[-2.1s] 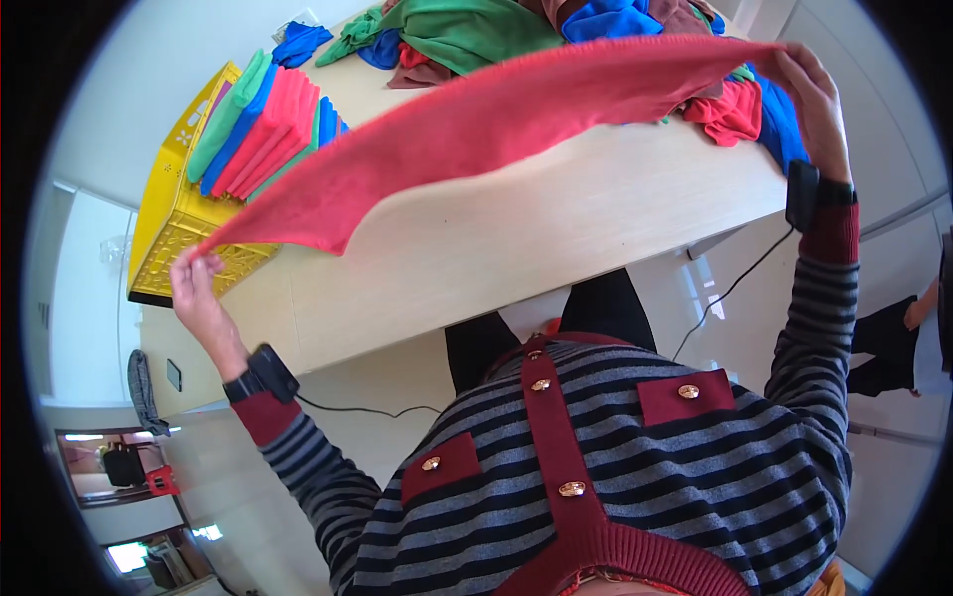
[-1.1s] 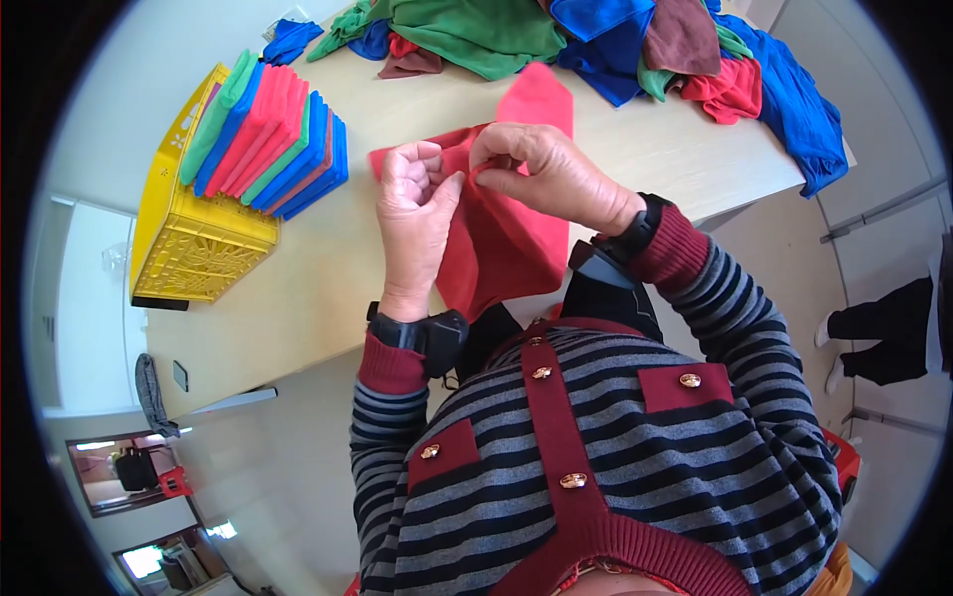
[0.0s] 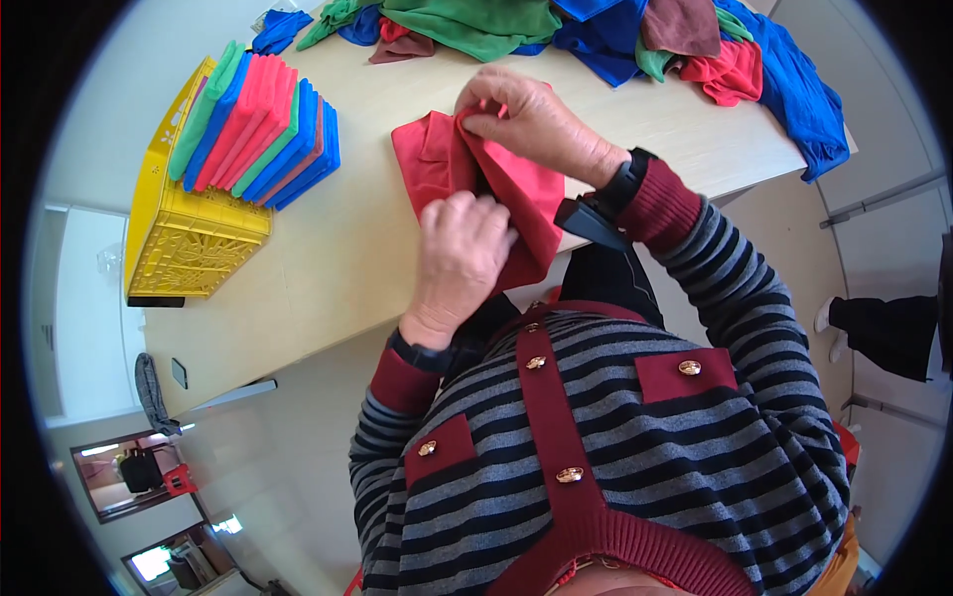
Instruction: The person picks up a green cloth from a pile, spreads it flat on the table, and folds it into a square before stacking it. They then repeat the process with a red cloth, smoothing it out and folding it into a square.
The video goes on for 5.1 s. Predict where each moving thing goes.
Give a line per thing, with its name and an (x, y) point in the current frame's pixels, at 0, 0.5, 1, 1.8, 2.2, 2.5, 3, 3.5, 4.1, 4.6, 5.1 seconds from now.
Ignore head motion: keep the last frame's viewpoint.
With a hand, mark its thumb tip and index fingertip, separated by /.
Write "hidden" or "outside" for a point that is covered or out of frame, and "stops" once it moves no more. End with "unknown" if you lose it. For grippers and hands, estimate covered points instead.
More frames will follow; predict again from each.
red cloth: (491, 176) (457, 137) (479, 143) (489, 121) (517, 55) (490, 91) (489, 154) (472, 149) (471, 174) stops
left hand: (502, 223)/(496, 208) (374, 286)/(360, 283) (323, 270)/(309, 255) (228, 222)/(211, 222) (298, 33)/(293, 28) (317, 95)/(319, 88) (439, 273)/(433, 256) (383, 229)/(383, 225) (377, 257)/(376, 257) (383, 259)/(382, 258) (383, 261)/(383, 257)
right hand: (465, 122)/(460, 113) outside outside outside outside (571, 166)/(565, 141) (446, 266)/(442, 256) (577, 163)/(569, 151) (577, 168)/(572, 157) (585, 183)/(581, 179) (581, 184)/(574, 186)

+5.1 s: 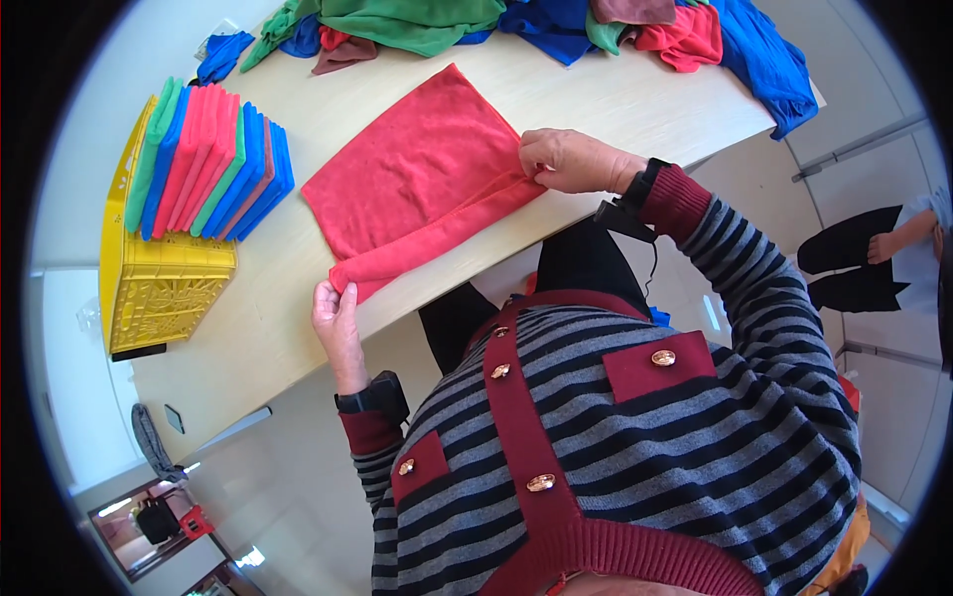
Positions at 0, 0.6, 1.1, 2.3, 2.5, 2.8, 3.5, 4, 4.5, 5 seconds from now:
red cloth: (424, 179) (413, 186) (379, 161) (417, 119) (435, 159) (438, 172) (450, 176) (453, 168) (449, 172) (433, 175)
left hand: (348, 282)/(348, 278) (349, 274)/(345, 269) (267, 261)/(264, 258) (319, 245)/(314, 243) (364, 287)/(361, 283) (371, 305)/(369, 300) (397, 221)/(366, 194) unknown
right hand: (544, 173)/(536, 176) (547, 174)/(538, 170) (544, 65)/(530, 59) (567, 111)/(560, 105) (573, 181)/(568, 177) (582, 187)/(581, 181) unknown

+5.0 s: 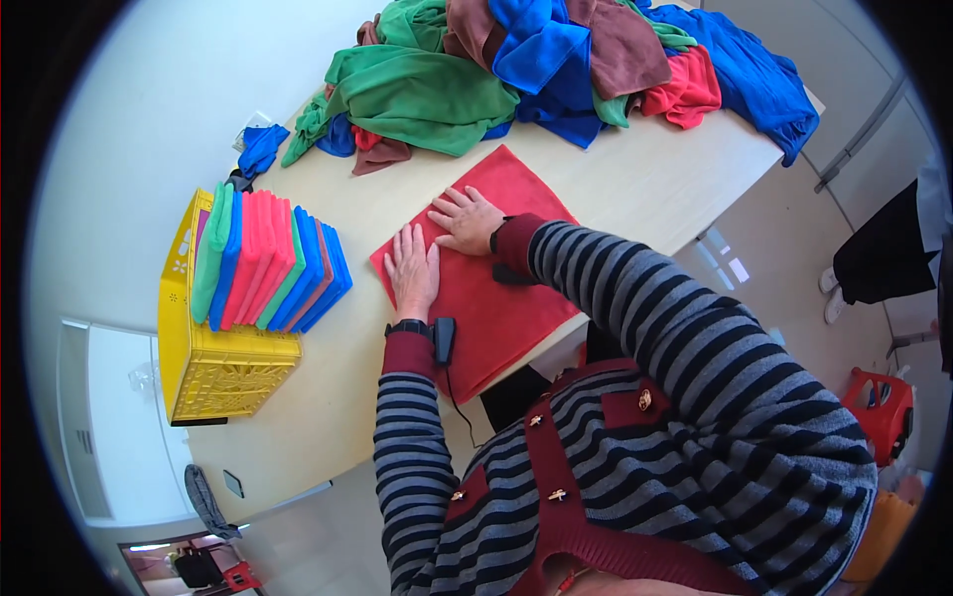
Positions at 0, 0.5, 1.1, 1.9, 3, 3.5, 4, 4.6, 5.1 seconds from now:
left hand: (436, 244)/(413, 224) (414, 245)/(388, 232) (465, 326)/(437, 300) (465, 395)/(462, 378) (391, 280)/(390, 283) (394, 299)/(374, 290) (402, 313)/(370, 298) (406, 324)/(382, 305) (414, 337)/(388, 321)
right hand: (438, 236)/(432, 204) (502, 172)/(504, 144) (506, 290)/(495, 249) (601, 314)/(573, 269) (517, 182)/(523, 175) (523, 193)/(532, 183) (541, 207)/(544, 187) (557, 223)/(550, 200) (567, 231)/(558, 209)

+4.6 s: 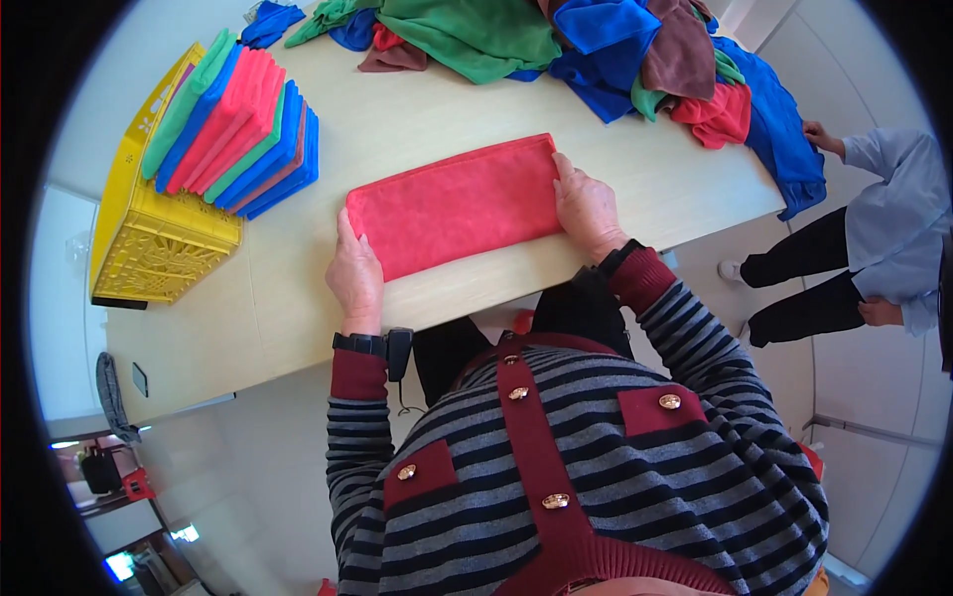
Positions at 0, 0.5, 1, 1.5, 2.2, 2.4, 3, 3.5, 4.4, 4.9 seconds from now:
red cloth: (457, 203) (461, 218) (470, 218) (464, 217) (465, 220) (469, 223) (445, 233) (456, 222) (496, 211) (487, 213)
left hand: (364, 238)/(344, 211) (369, 254)/(347, 228) (436, 234)/(420, 200) (401, 230)/(373, 204) (369, 242)/(355, 236) (370, 240)/(371, 230) (343, 246)/(347, 229) (380, 183)/(354, 148) (471, 188)/(463, 165) (467, 245)/(452, 199)
right hand: (557, 182)/(558, 159) (566, 193)/(564, 169) (444, 237)/(448, 192) (530, 188)/(539, 153) (479, 233)/(486, 183) (452, 254)/(462, 201) (432, 274)/(439, 217) (451, 327)/(438, 271) (468, 319)/(453, 281) (487, 349)/(460, 318)

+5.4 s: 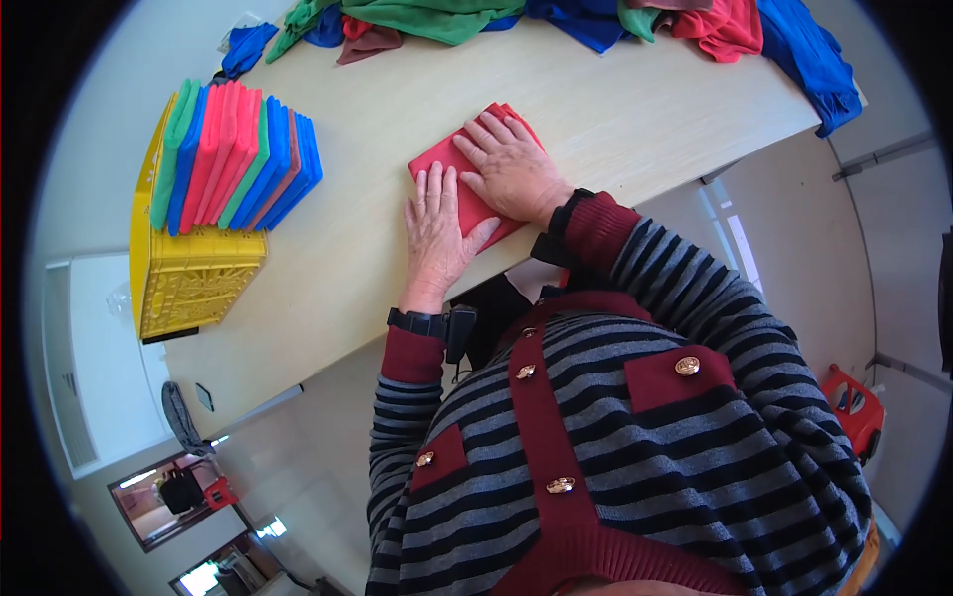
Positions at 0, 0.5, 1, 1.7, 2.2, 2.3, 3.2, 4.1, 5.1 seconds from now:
red cloth: (476, 176) (474, 184) (478, 184) (474, 175) (477, 181) (473, 177) (465, 179) (472, 197) (442, 222)
left hand: (495, 220)/(448, 168) (462, 185)/(420, 154) (468, 191)/(429, 159) (488, 240)/(465, 193) (487, 251)/(459, 211) (482, 247)/(453, 209) (473, 196)/(451, 163) (496, 237)/(458, 195) (489, 245)/(432, 207)
right hand: (463, 176)/(462, 134) (472, 164)/(472, 123) (472, 162)/(472, 121) (474, 154)/(470, 115) (451, 221)/(435, 178) (457, 205)/(442, 164) (474, 172)/(459, 130) (479, 198)/(461, 160) (455, 227)/(428, 193)

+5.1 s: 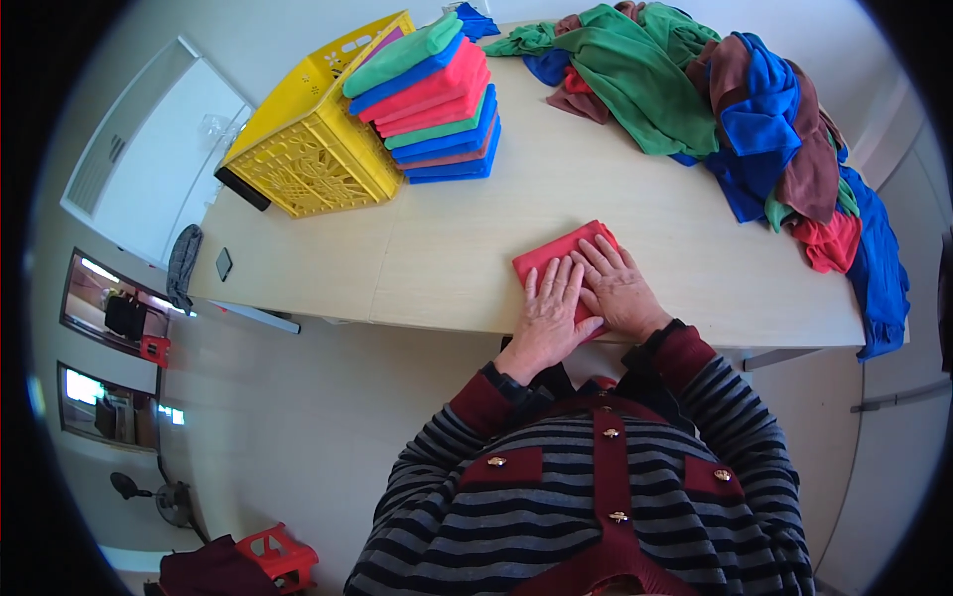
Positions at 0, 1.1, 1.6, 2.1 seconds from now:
red cloth: (575, 280) (562, 280) (554, 285) (532, 287)
left hand: (599, 320)/(577, 263) (578, 326)/(556, 271) (573, 322)/(547, 272) (564, 318)/(541, 267)
right hand: (581, 290)/(576, 251) (561, 297)/(559, 257) (588, 293)/(591, 254) unknown

